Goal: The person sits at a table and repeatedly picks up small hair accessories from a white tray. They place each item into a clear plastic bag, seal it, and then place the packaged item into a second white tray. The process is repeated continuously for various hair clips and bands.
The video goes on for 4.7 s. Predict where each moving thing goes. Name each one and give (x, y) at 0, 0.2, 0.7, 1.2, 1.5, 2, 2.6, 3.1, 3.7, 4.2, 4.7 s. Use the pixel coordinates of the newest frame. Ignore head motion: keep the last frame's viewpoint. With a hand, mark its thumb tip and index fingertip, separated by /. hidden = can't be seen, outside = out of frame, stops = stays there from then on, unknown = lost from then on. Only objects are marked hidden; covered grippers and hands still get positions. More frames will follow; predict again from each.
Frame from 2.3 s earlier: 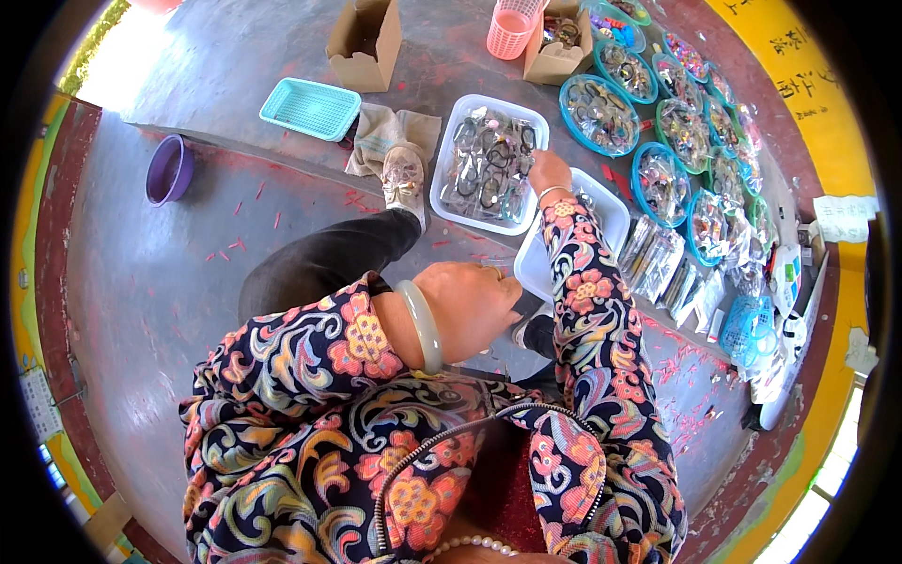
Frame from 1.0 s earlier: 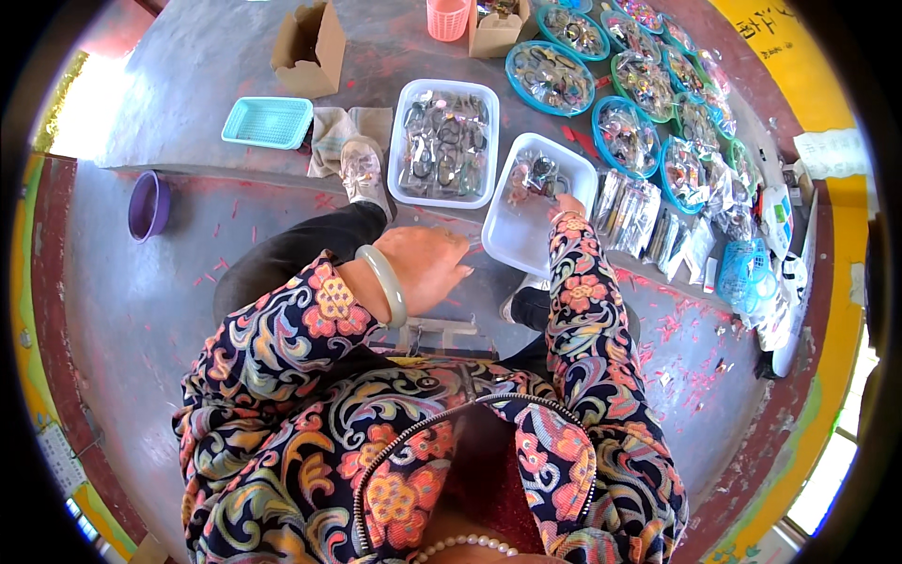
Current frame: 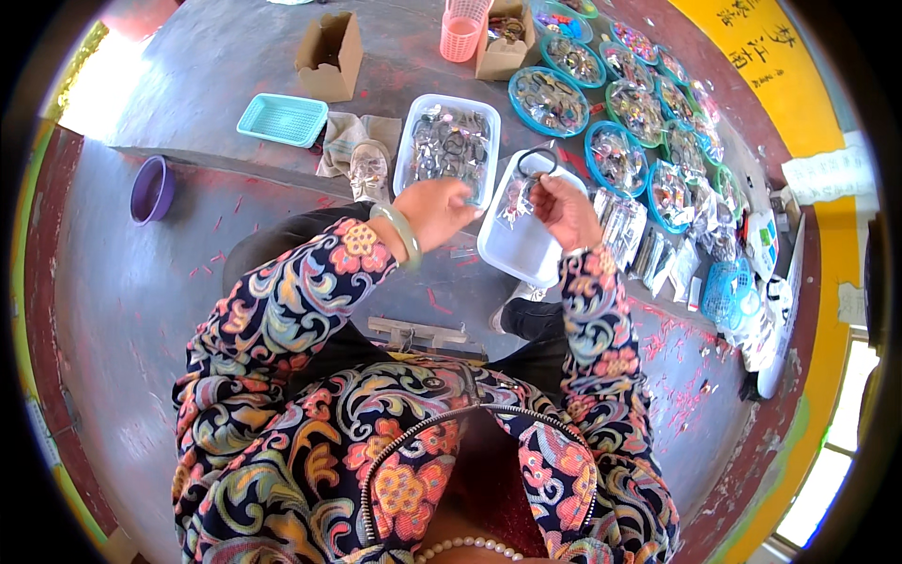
black hair band in clear bag: (537, 164) (492, 185) (494, 210) (480, 182) (467, 183) (472, 192) (474, 188) (475, 192) (470, 195) (469, 187) (471, 171)
left hand: (472, 213)/(461, 201) (479, 190)/(472, 186) (476, 213)/(472, 214) (455, 171)/(456, 178) (445, 158)/(449, 166) (469, 193)/(465, 203) (455, 176)/(463, 180) (462, 181)/(464, 186) (465, 188)/(466, 191) (466, 194)/(467, 196) (463, 180)/(465, 189)
right hand: (545, 177)/(538, 179) (511, 195)/(502, 198) (520, 186)/(513, 188) (511, 184)/(509, 189) (494, 195)/(492, 199) (494, 189)/(489, 189) (498, 184)/(495, 186) (495, 186)/(492, 189) (491, 187)/(486, 191) (491, 184)/(485, 188) (484, 190)/(480, 197)

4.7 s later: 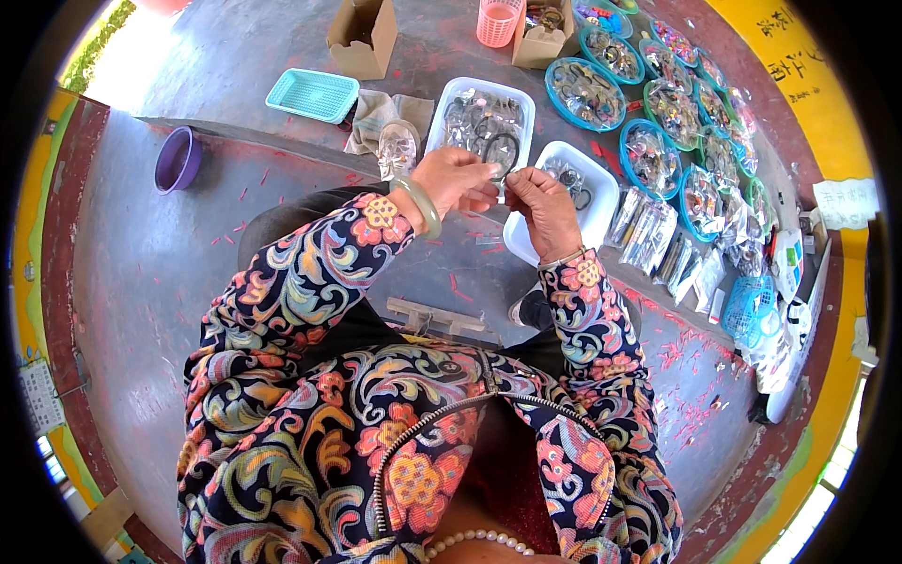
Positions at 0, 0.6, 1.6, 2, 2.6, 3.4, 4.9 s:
black hair band in clear bag: (500, 157) (504, 153) (507, 155) (506, 157) (491, 171) (482, 186) hidden
left hand: (492, 166)/(493, 175) (493, 174)/(490, 184) (499, 180)/(493, 193) (496, 181)/(491, 191) (490, 157)/(488, 166) (479, 171)/(478, 179) (421, 97)/(442, 92)
right hand: (513, 177)/(508, 184) (509, 178)/(506, 186) (515, 177)/(509, 183) (512, 176)/(508, 188) (504, 193)/(509, 202) (508, 199)/(504, 198) (576, 141)/(572, 141)

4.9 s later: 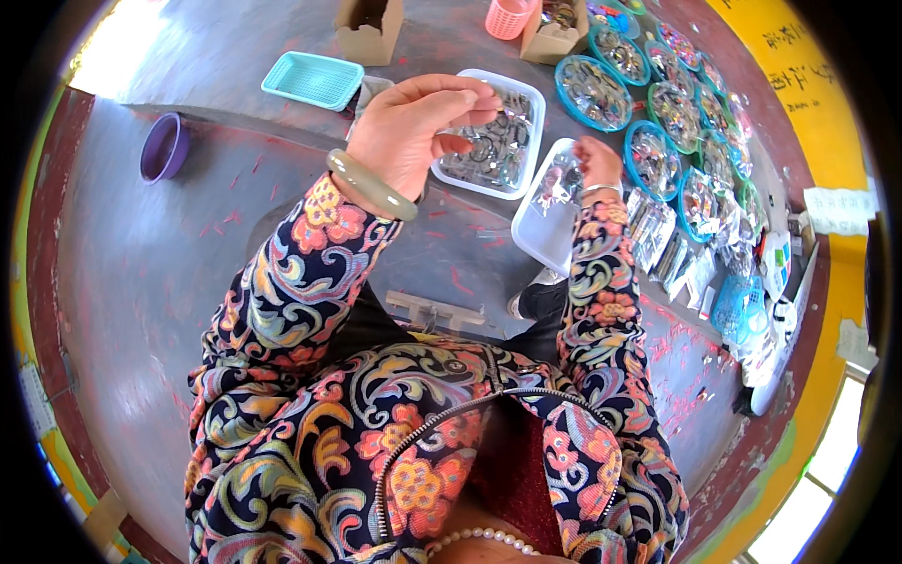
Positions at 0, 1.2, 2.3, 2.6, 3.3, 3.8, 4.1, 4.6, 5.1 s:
left hand: (464, 94)/(485, 90) (494, 124)/(506, 124) (528, 179)/(523, 183) (525, 192)/(521, 193) (528, 191)/(524, 190) (528, 180)/(517, 187) (530, 176)/(523, 181) (524, 167)/(521, 169) (525, 179)/(520, 180)
right hand: (586, 141)/(581, 141) (585, 202)/(586, 210) (545, 179)/(541, 170) (536, 187)/(535, 181) (548, 175)/(547, 175) (543, 177)/(541, 178) (541, 181)/(543, 186) (536, 181)/(532, 181) (538, 180)/(534, 185)

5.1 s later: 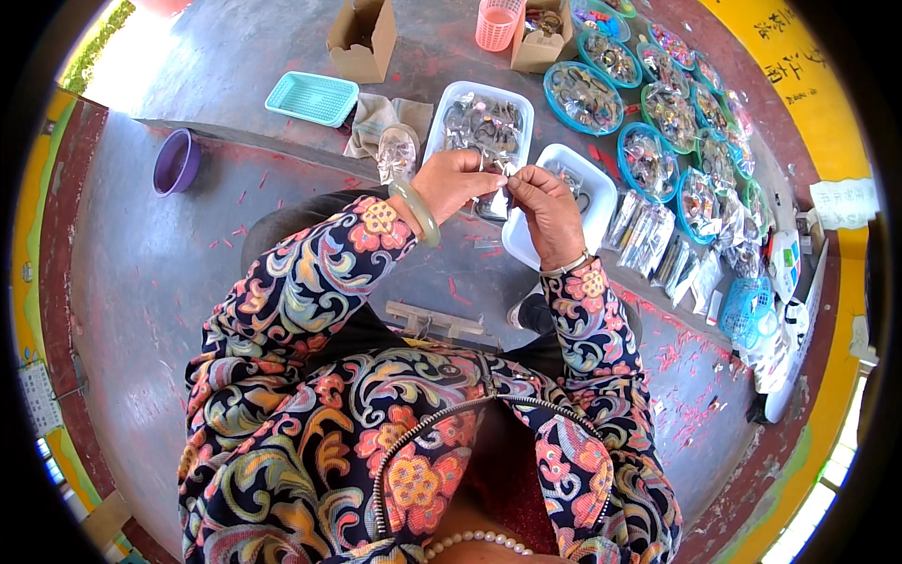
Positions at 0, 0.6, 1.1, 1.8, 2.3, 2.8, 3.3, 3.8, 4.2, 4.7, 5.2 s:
maroon hair tie in clear bag: (492, 190) (486, 176) (479, 177) (481, 175) (474, 172) (527, 152) (486, 164) (474, 136) (464, 115) stops
left hand: (500, 180)/(497, 182) (490, 159)/(491, 161) (484, 151)/(490, 157) (478, 142)/(489, 150) (465, 144)/(476, 146) (429, 117)/(441, 110) (391, 76)/(417, 68) (378, 76)/(412, 67) (387, 80)/(415, 75) (422, 97)/(445, 96) (438, 109)/(463, 109)
right hand: (513, 181)/(510, 186) (507, 181)/(505, 190) (498, 187)/(495, 190) (500, 189)/(496, 192) (499, 188)/(496, 186) (545, 169)/(542, 164) (498, 174)/(497, 174) (484, 127)/(482, 128) (604, 163)/(601, 163) (574, 203)/(576, 200) (572, 191)/(573, 193)

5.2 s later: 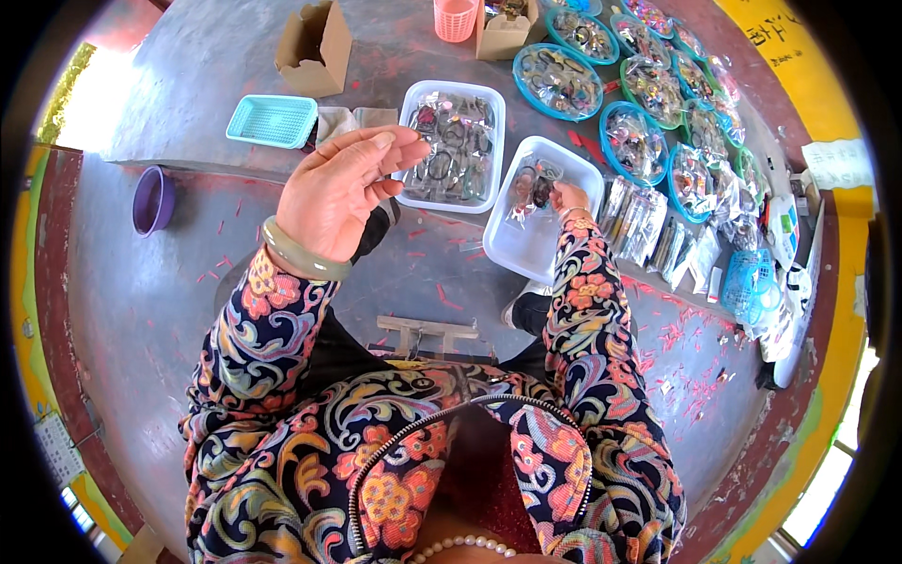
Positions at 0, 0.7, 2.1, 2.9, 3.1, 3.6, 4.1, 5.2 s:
black bow hair tie in clear bag: (551, 186) (571, 170) (505, 170) (467, 207) (470, 219) (470, 209) (474, 200) (458, 178)
left hand: (372, 138)/(404, 131) (403, 147)/(427, 142) (435, 181)/(443, 159) (454, 189)/(457, 184) (464, 199)/(461, 201) (466, 204)/(457, 212) (471, 213)/(460, 221) (449, 194)/(455, 198)
right hand: (557, 181)/(557, 182) (580, 178)/(582, 181) (529, 171)/(524, 172) (502, 186)/(495, 174) (500, 188)/(494, 185) (487, 193)/(488, 195) (490, 192)/(495, 200) (487, 217)/(481, 195)

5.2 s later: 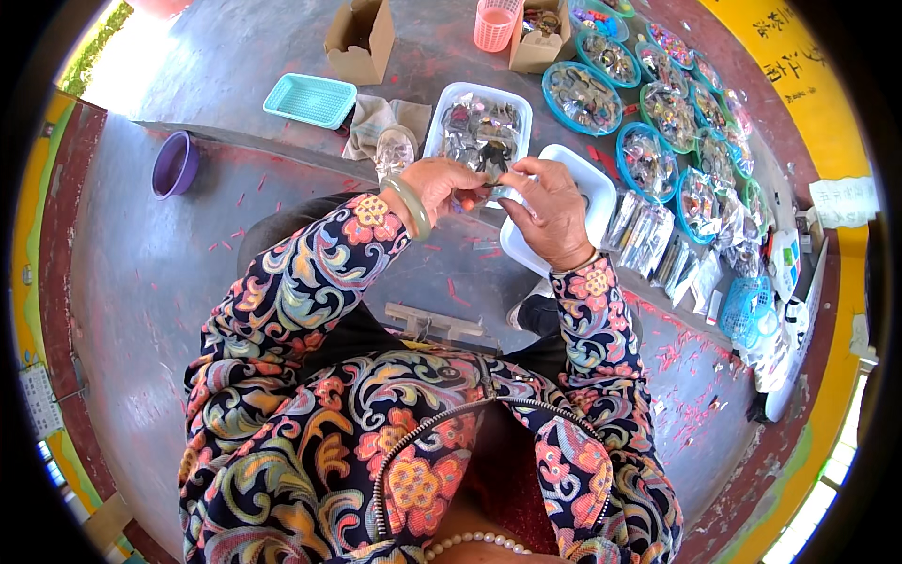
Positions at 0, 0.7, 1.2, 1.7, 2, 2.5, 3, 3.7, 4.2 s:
black bow hair tie in clear bag: (493, 162) (542, 157) (497, 155) (509, 129) hidden hidden hidden hidden hidden
beaded pale hair tie in clear bag: (476, 195) (410, 92) (402, 89) (408, 98) (438, 126) (486, 174) (494, 184) stops
left hand: (484, 176)/(488, 182) (407, 88)/(424, 77) (388, 91)/(392, 53) (401, 93)/(412, 67) (436, 114)/(451, 104) (479, 156)/(489, 153) (492, 191)/(496, 192) (478, 166)/(480, 164) (483, 171)/(482, 170)
right hand: (516, 200)/(513, 177) (565, 156)/(562, 157) (515, 147)/(512, 150) (521, 117)/(519, 115) (530, 145)/(512, 147) (510, 188)/(504, 195) (521, 177)/(517, 189) (524, 185)/(515, 178) (518, 181)/(512, 182)

